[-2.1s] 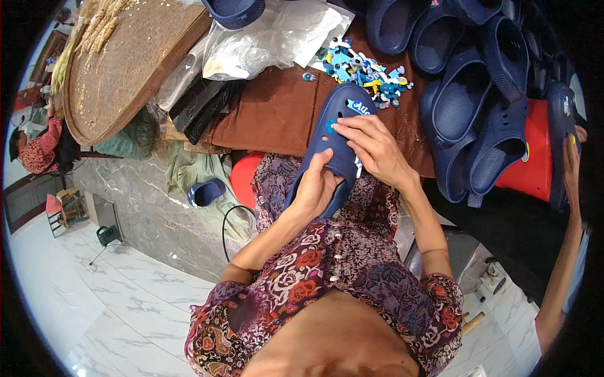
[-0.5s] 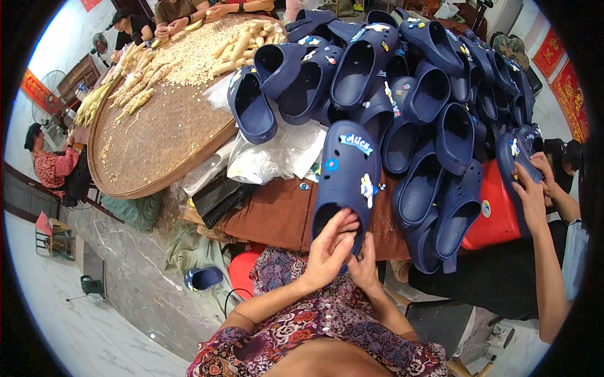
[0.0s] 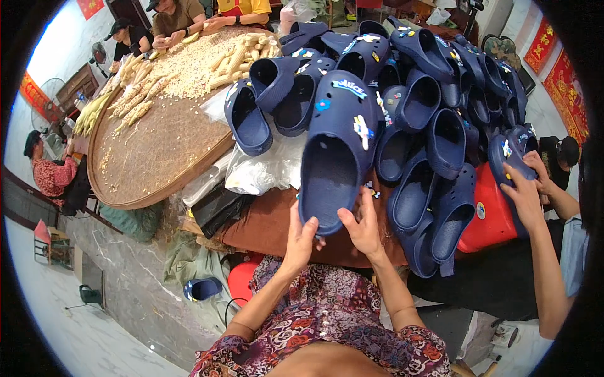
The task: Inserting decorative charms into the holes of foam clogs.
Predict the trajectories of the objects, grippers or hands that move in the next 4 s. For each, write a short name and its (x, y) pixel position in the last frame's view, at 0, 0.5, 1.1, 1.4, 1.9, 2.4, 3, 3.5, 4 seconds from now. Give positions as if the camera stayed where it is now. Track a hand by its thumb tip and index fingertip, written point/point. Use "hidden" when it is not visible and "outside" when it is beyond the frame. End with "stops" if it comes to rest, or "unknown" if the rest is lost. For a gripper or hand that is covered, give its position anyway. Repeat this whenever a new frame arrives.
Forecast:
navy clog with blue flower charm: (338, 151) (312, 72) (312, 56) stops
navy clog with red charm: (417, 99) (417, 99) (417, 99) (417, 99) (418, 99) (412, 103) (358, 194) (327, 252) (324, 247)
left hand: (315, 217)/(305, 198) (290, 104)/(300, 112) (287, 62)/(311, 79) (312, 89)/(322, 95) (412, 116)/(389, 112) (398, 112)/(382, 105) (312, 238)/(315, 215) (306, 307)/(297, 287) (316, 262)/(307, 231)
right hand: (339, 209)/(352, 184) (347, 245)/(345, 237) (370, 234)/(370, 226) (425, 191)/(431, 182) (418, 181)/(430, 167) (417, 185)/(429, 170) (371, 223)/(392, 200) (339, 262)/(335, 248) (335, 260)/(332, 247)

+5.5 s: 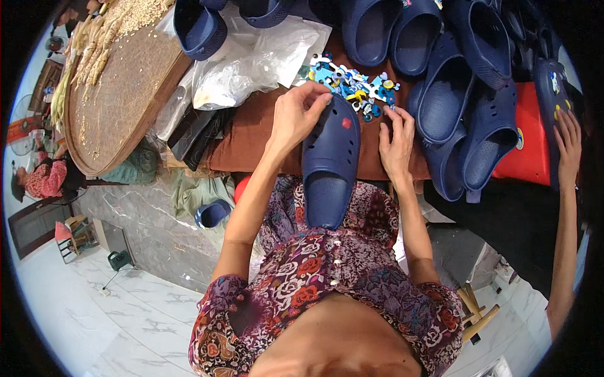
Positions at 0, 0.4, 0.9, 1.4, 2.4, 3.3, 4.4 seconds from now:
white figure charm: hidden hidden hidden (378, 94) (352, 150) stops
left hand: (325, 94)/(325, 90) (349, 81)/(345, 77) (316, 108)/(321, 98) (336, 197)/(337, 189) (342, 167)/(346, 162) (342, 167)/(346, 161) (321, 157)/(333, 149)
right hand: (385, 125)/(388, 108) (377, 122)/(381, 109) (384, 102)/(384, 91) (376, 96)/(380, 87) (356, 159)/(355, 149) (363, 163)/(354, 150) (374, 108)/(372, 101)

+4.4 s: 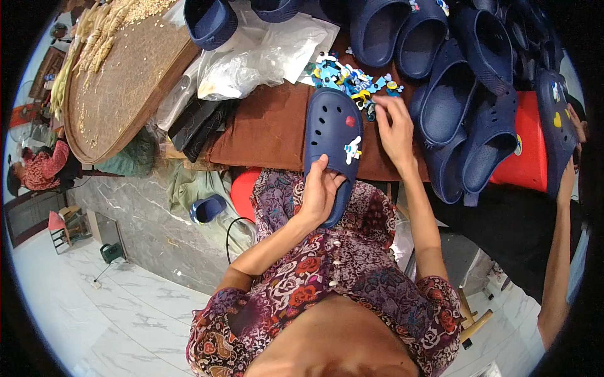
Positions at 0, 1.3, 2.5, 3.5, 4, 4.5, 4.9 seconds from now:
white figure charm: (353, 150) (360, 159) (367, 160) hidden hidden (363, 166) (369, 164)
blue Alice banner charm: hidden (343, 126) (355, 125) (369, 138) (367, 140) (351, 124) (351, 120)
left hand: (323, 154)/(336, 146) (332, 148)/(342, 134) (348, 157)/(349, 142) (358, 174)/(358, 158) (360, 176)/(360, 165) (337, 151)/(347, 133) (345, 164)/(348, 134)
right hand: (377, 108)/(376, 101) (353, 121)/(350, 111) (360, 126)/(371, 109) (370, 142)/(378, 97) (366, 142)/(377, 95) (370, 128)/(372, 107) (358, 127)/(356, 103)

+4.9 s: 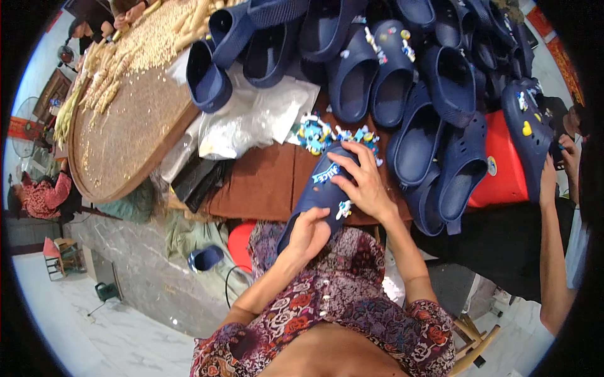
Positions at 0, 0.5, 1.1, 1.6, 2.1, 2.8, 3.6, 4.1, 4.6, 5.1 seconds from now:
navy clog with red charm: (321, 193) (341, 151) (379, 53) (385, 47) (386, 58) stops
navy foam clog: (448, 83) (448, 83) (448, 83) (448, 83) (448, 83) (452, 90) (328, 195) (309, 208) stops
white figure charm: (343, 209) (365, 157) (411, 35) (407, 25) (407, 22) (407, 22) hidden hidden hidden hidden
blue Alice banner charm: (326, 174) (327, 117) (376, 6) (375, 3) outside outside hidden hidden hidden hidden
left hand: (327, 211)/(329, 186) (332, 161)/(337, 133) (352, 123)/(338, 93) (364, 88)/(356, 80) (367, 83)/(360, 78) (355, 132)/(352, 121) (294, 215)/(282, 194) (295, 224)/(286, 193) (291, 228)/(292, 194) (293, 226)/(299, 193)
right hand: (336, 179)/(333, 157) (332, 228)/(351, 193) (383, 97)/(385, 90) (398, 77)/(392, 75) (431, 119)/(449, 103) (435, 119)/(460, 118) (331, 260)/(349, 256) (337, 266)/(341, 254) (330, 230)/(333, 204) (342, 224)/(341, 209)

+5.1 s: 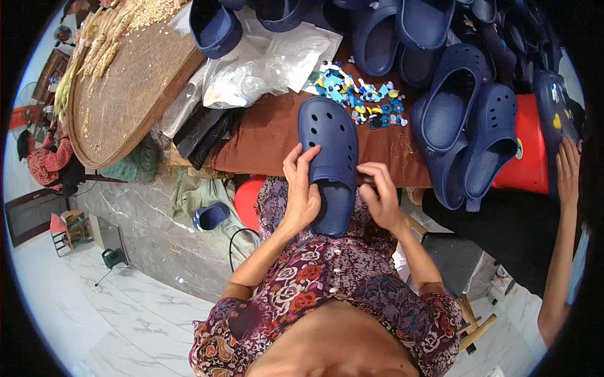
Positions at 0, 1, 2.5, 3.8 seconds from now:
left hand: (308, 185)/(317, 148) (344, 213)/(348, 203) (332, 157)/(332, 148) (315, 158)/(318, 148)
right hand: (363, 187)/(362, 170) (349, 85)/(352, 81) (330, 113)/(327, 96) (330, 84)/(336, 68)

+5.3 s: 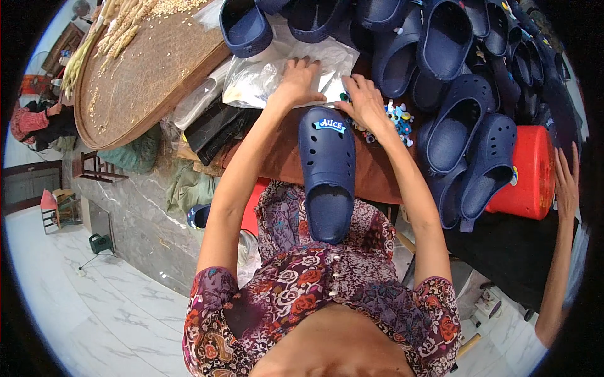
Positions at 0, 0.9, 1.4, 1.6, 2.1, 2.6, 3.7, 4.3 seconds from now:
blue flower charm: hidden hidden hidden hidden hidden hidden (397, 145) (350, 167)
left hand: (318, 96)/(319, 63) (328, 99)/(327, 53) (325, 91)/(332, 57) (325, 89)/(330, 56) (328, 89)/(329, 56) (323, 189)/(331, 178) (340, 182)/(338, 170) (341, 182)/(338, 171)
right hand: (341, 98)/(347, 82) (339, 82)/(335, 70) (355, 79)/(353, 64) (347, 81)/(343, 70) (368, 99)/(363, 91) (340, 203)/(354, 175) (391, 146)/(398, 139) (356, 168)/(351, 163)

